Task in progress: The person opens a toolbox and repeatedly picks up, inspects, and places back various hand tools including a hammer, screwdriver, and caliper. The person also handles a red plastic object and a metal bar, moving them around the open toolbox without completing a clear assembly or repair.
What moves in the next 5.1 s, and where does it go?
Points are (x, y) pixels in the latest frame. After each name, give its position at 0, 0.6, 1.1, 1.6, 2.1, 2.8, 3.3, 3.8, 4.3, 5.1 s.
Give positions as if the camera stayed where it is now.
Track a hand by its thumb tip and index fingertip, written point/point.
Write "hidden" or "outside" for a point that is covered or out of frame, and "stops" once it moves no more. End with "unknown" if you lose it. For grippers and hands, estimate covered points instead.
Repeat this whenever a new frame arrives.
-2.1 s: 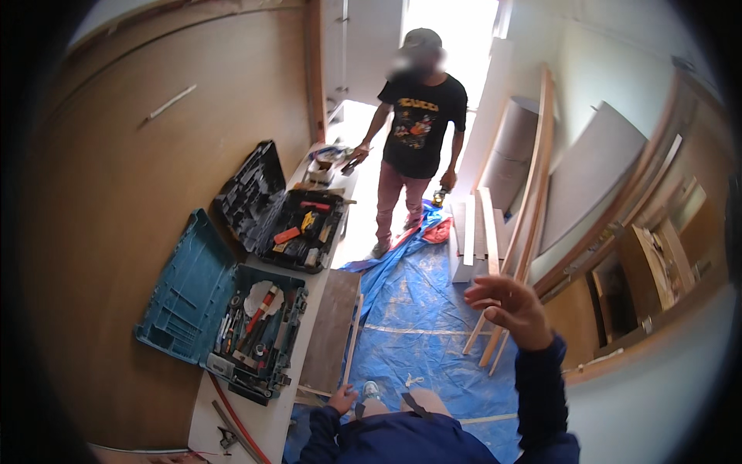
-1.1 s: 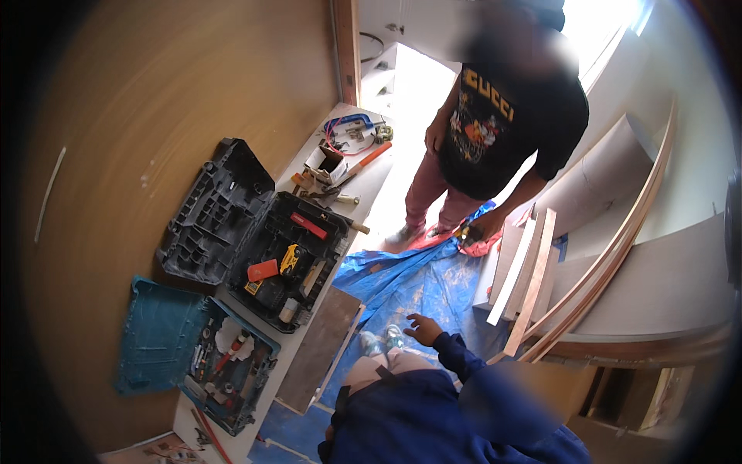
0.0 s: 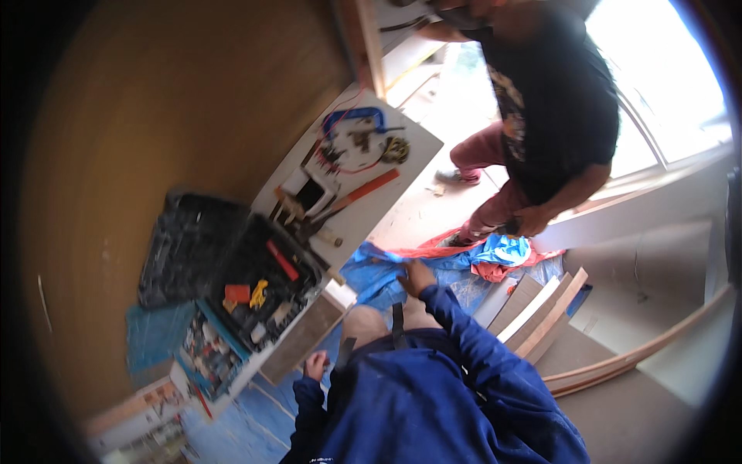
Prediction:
claw hammer with orange handle: (344, 203) (347, 201) (357, 199) (346, 213) (296, 309) (237, 358) (206, 346) (187, 346) (165, 360) (166, 355)
small orange tool with pale tip: (210, 349) (210, 349) (210, 349) (210, 349) (210, 349) (210, 349) (222, 340) (215, 344) (197, 356) (208, 356)
left hand: (322, 353)/(326, 354) (354, 379)/(351, 374) (373, 373)/(370, 369) (350, 370)/(348, 365) (310, 320)/(318, 303) (262, 370)/(266, 369) (229, 337)/(224, 331) (227, 339)/(219, 334) (216, 337)/(201, 333) (233, 344)/(223, 335)
right hand: (397, 277)/(400, 263) (359, 205)/(351, 194) (368, 196)/(362, 191) (369, 211)/(366, 203) (341, 312)/(346, 300) (275, 352)/(274, 340) (237, 345)/(237, 333) (208, 339)/(205, 326) (175, 346)/(175, 343) (169, 336)/(169, 332)

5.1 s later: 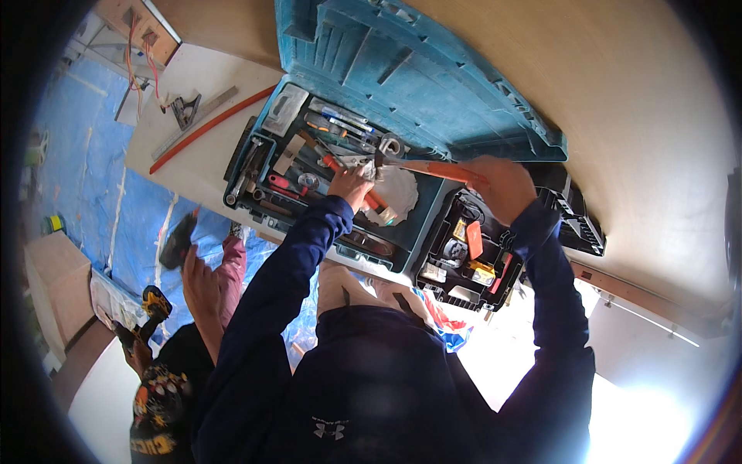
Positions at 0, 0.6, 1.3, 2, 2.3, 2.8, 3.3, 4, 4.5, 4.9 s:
claw hammer with orange handle: (429, 168) (418, 178) (367, 170) (379, 176) (379, 176) (379, 176) (379, 176) (379, 176) hidden hidden
wide flat metal chisel: (521, 290) (521, 290) (521, 290) (521, 290) (501, 277) (503, 317) (505, 317) (500, 328) (499, 348) (506, 339)
small orange tool with pale tip: (362, 194) (366, 191) (374, 199) (421, 195) (447, 193) (499, 190) (499, 190) hidden hidden hidden
left hand: (366, 208)/(370, 185) (351, 196)/(350, 169) (343, 171)/(349, 166) (415, 267)/(416, 254) (466, 293)/(465, 282) (486, 287)/(484, 281) (443, 279)/(434, 268) (413, 271)/(405, 257) (459, 288)/(456, 285) (474, 313)/(470, 312)
right hand: (468, 180)/(465, 171) (441, 207)/(438, 193) (378, 192)/(382, 178) (511, 306)/(517, 301) (507, 295)/(515, 285) (496, 334)/(501, 331) (500, 332)/(506, 329) (495, 341)/(498, 339) (487, 362)/(490, 362) (500, 354)/(501, 351)

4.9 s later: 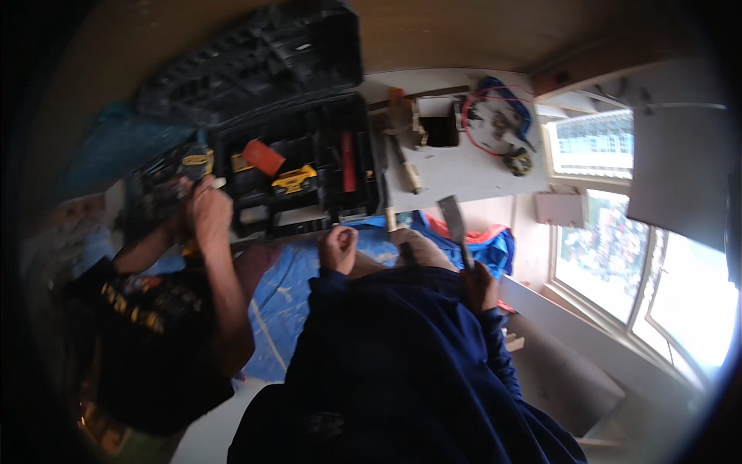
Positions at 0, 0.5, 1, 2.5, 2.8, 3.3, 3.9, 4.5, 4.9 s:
wide flat metal chisel: (463, 244) (495, 234) (491, 226) (482, 222) (476, 227) (488, 245) (501, 198) (486, 178) (477, 176)
left hand: (354, 232)/(351, 231) (404, 247)/(400, 245) (403, 254)/(396, 247) (392, 267)/(384, 261) (382, 274)/(376, 269) (367, 305)/(360, 302) (391, 280)/(383, 272) (397, 277)/(391, 271) (408, 289)/(401, 284)
right hand: (462, 272)/(468, 265) (492, 259)/(498, 253) (489, 251)/(495, 244) (485, 248)/(490, 240) (478, 252)/(484, 242) (488, 266)/(494, 261) (504, 217)/(507, 208) (497, 190)/(496, 178) (491, 187)/(491, 176)

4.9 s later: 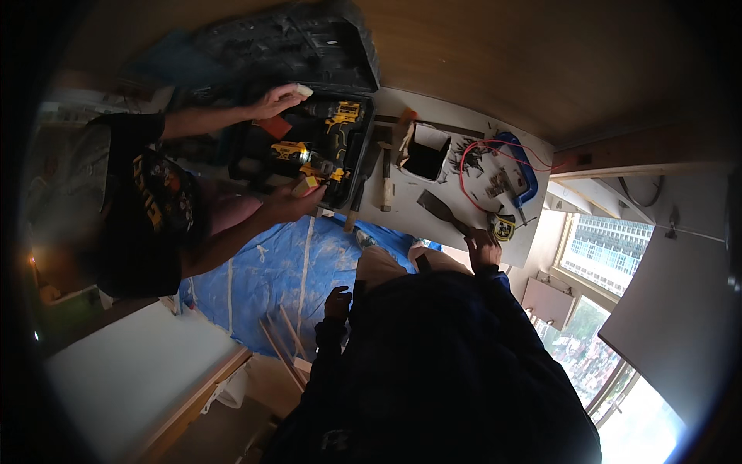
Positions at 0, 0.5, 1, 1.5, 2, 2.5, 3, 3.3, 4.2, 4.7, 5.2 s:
wide flat metal chisel: (454, 222) (459, 220) (456, 221) (459, 227) (348, 143) (298, 121) (398, 216) (383, 236) (416, 269) (431, 268) (352, 288)
orange plastic blade cover: (274, 125) (274, 125) (274, 125) (274, 125) (274, 125) (283, 126) (262, 154) (272, 199) (307, 223) (317, 188) (299, 207)
left hand: (350, 294)/(347, 287) (359, 294)/(355, 291) (365, 301)/(361, 301) (345, 290)/(342, 285) (276, 149)/(270, 144) (295, 127)/(276, 108) (253, 141)/(257, 134) (265, 178)/(274, 167) (277, 212)/(290, 187) (285, 164)/(306, 147) (277, 180)/(293, 164)
right hand: (467, 239)/(472, 228) (472, 241)/(475, 226) (469, 243)/(471, 226) (473, 244)/(475, 232) (360, 163)/(359, 146) (311, 148)/(312, 126) (397, 247)/(408, 228) (386, 268)/(393, 239) (440, 296)/(432, 262) (436, 303)/(442, 271) (368, 327)/(365, 293)

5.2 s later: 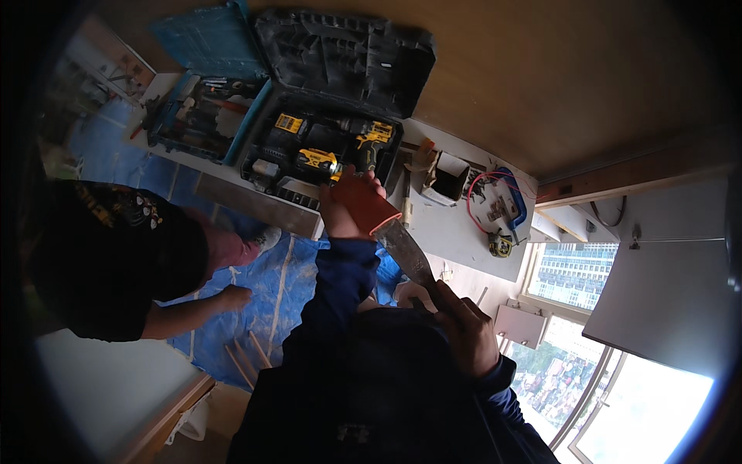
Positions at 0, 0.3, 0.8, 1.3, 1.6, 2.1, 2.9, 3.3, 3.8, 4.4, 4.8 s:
wide flat metal chisel: (427, 281) (416, 291) (431, 313) (452, 343) (454, 345) (443, 324) (456, 273) (466, 271) (468, 265) (482, 260) (448, 253)
orange plastic blade cover: (366, 204) (355, 225) (403, 277) (443, 317) (447, 320) (423, 296) (445, 222) (458, 227) (456, 223) (466, 224) (417, 217)
left hand: (323, 180)/(352, 164) (316, 199)/(345, 183) (371, 245)/(401, 238) (439, 268)/(439, 275) (443, 270)/(442, 277) (414, 259)/(421, 251) (425, 233)/(437, 224) (425, 235)/(439, 226) (414, 220)/(434, 216) (441, 220)/(455, 220) (399, 209)/(419, 212)
right hand: (442, 317)/(443, 282) (432, 318)/(430, 289) (431, 339)/(444, 299) (446, 362)/(457, 331) (449, 360)/(457, 330) (436, 349)/(444, 312) (484, 308)/(479, 280) (493, 297)/(483, 270) (495, 289)/(488, 265) (500, 289)/(497, 261) (460, 277)/(468, 232)

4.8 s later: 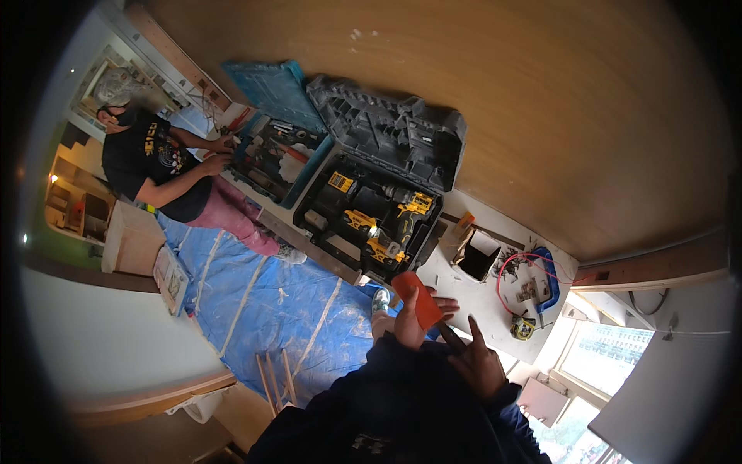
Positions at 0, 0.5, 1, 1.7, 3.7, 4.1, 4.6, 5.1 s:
wide flat metal chisel: (448, 334) (455, 208) (408, 352) (340, 301) (339, 289) (298, 193) (280, 175) (291, 166)
orange plastic blade cover: (417, 300) (447, 172) (405, 311) (335, 259) (335, 250) (279, 166) (264, 159) (273, 150)
left hand: (412, 286)/(434, 290) (318, 122)/(335, 124) (309, 274)/(319, 269) (341, 253)/(341, 227) (330, 257)/(339, 246) (282, 173)/(287, 172) (281, 151)/(277, 151) (278, 145)/(272, 141)
right hand: (454, 358)/(472, 318) (447, 208)/(450, 196) (394, 354)/(408, 333) (337, 318)/(350, 303) (348, 308)/(351, 287) (336, 282)/(351, 262) (372, 297)/(393, 287) (408, 333)/(429, 327)

